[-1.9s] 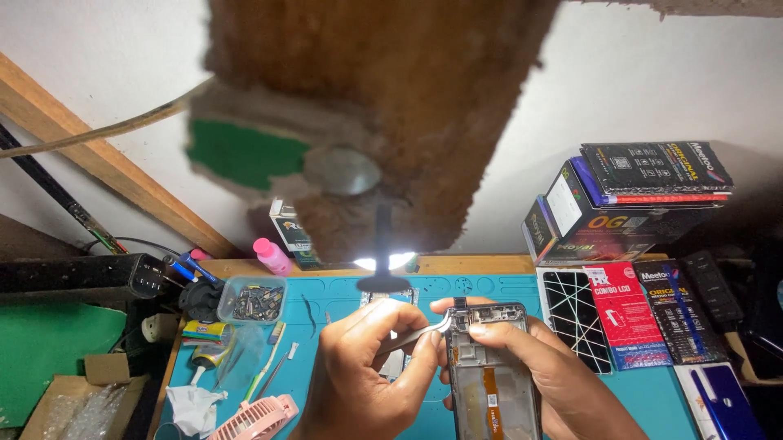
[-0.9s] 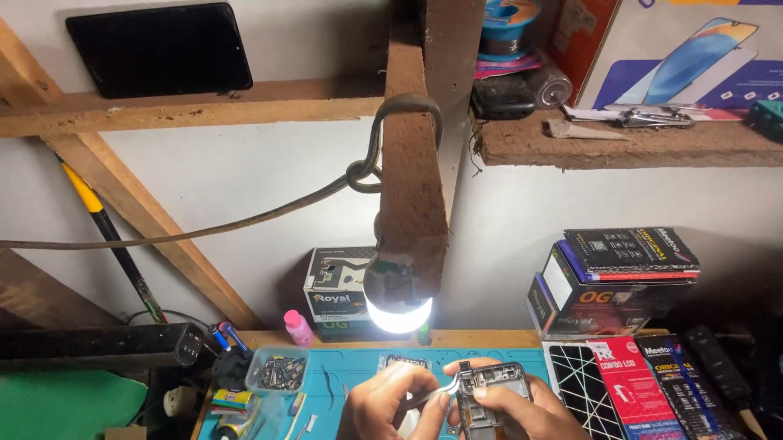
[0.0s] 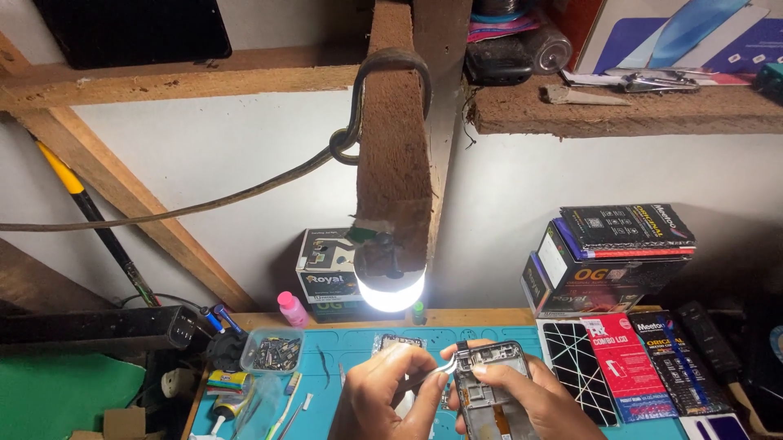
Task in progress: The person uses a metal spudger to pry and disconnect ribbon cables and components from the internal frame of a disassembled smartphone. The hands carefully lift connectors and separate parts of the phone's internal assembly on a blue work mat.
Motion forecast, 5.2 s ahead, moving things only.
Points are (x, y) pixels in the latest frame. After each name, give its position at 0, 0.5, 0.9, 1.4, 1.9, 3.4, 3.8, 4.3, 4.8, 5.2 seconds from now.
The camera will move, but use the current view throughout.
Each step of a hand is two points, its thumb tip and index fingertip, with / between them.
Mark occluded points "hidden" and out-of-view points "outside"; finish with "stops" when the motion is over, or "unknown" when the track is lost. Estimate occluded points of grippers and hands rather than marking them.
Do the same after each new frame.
right hand: (485, 354)/(457, 350) (514, 331)/(445, 357) (516, 328)/(445, 356) (518, 329)/(449, 344) (501, 337)/(443, 337) (502, 337)/(447, 349) stops

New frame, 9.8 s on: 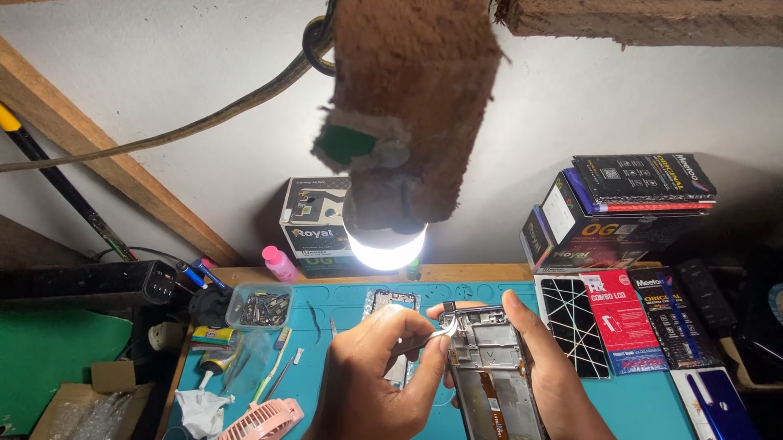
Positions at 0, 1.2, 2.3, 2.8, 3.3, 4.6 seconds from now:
curved metal tweezers: (418, 341) (427, 341) (436, 340) (443, 339) (444, 342) (411, 343)
left hand: (439, 338)/(428, 352) (445, 339)/(433, 351) (440, 339)/(437, 349) (440, 339)/(437, 351) (440, 342)/(433, 361) (435, 345)/(448, 336)
right hand: (508, 291)/(438, 310) (507, 290)/(437, 315) (511, 289)/(434, 325) (506, 291)/(430, 331) (501, 293)/(436, 336) (501, 288)/(436, 305)

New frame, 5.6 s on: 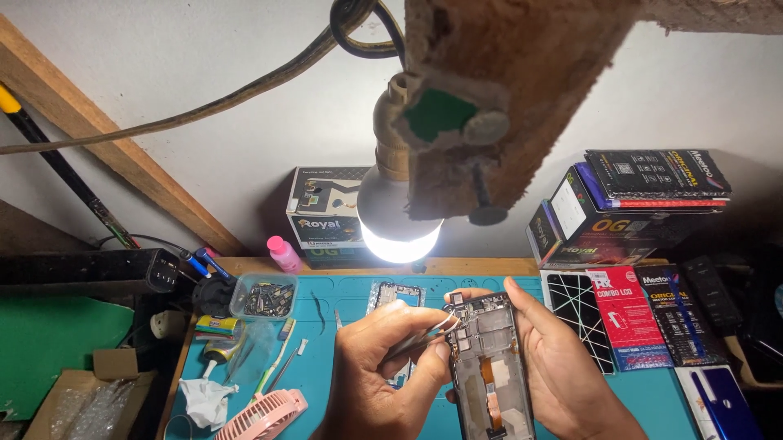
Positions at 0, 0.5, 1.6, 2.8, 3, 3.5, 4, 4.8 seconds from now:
disassembled smartphone frame: (489, 368) (488, 370) (523, 301) (557, 274) (559, 278) (590, 280) (513, 291) (483, 372)
curved metal tweezers: (420, 337) (397, 328) (403, 312) (431, 332) (428, 330) (443, 346) (386, 299) (395, 321)
left hand: (444, 345)/(459, 328) (429, 323)/(437, 306) (421, 303)/(434, 322) (474, 323)/(470, 343) (465, 319)/(466, 337) (467, 331)/(468, 325) (410, 301)/(417, 312) (421, 311)/(426, 324)
right hand: (508, 282)/(452, 298) (497, 286)/(448, 311) (657, 248)/(502, 247) (494, 318)/(543, 221) (494, 318)/(547, 223) (558, 297)/(586, 223) (694, 292)/(536, 242) (452, 322)/(440, 324)

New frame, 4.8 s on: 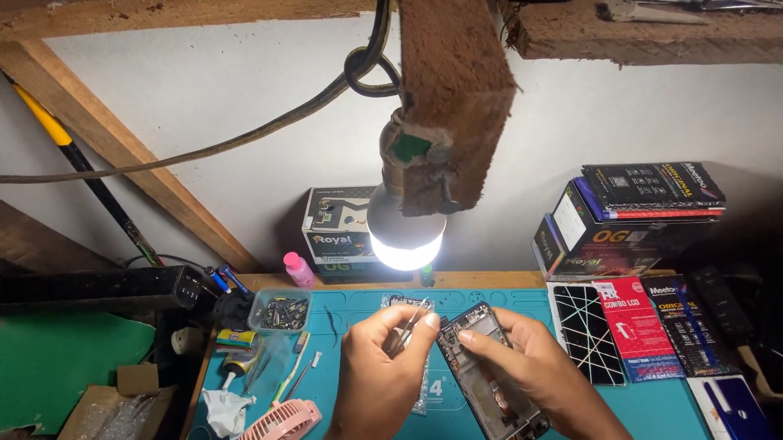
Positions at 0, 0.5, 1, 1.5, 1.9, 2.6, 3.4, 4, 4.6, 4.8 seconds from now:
disassembled smartphone frame: (492, 376) (494, 372) (506, 375) (510, 373) (508, 374) (513, 377) (511, 381) stops
curved metal tweezers: (407, 329) (446, 329) (436, 331) (439, 332) (438, 332) (439, 338) (446, 340) (442, 347) (445, 342) (440, 345)
left hand: (431, 318)/(437, 332) (453, 328)/(451, 329) (446, 329)/(441, 337) (449, 331)/(440, 339) (446, 331)/(439, 342) (448, 336)/(438, 347) (445, 340)/(436, 356) (446, 348)/(433, 363) (444, 341)/(433, 360) (450, 345)/(437, 361)
right hand: (461, 329)/(449, 332) (487, 313)/(480, 307) (483, 312)/(471, 319) (487, 316)/(467, 307) (486, 316)/(466, 306) (524, 288)/(455, 318) (520, 296)/(453, 329) (512, 301)/(451, 341) stops

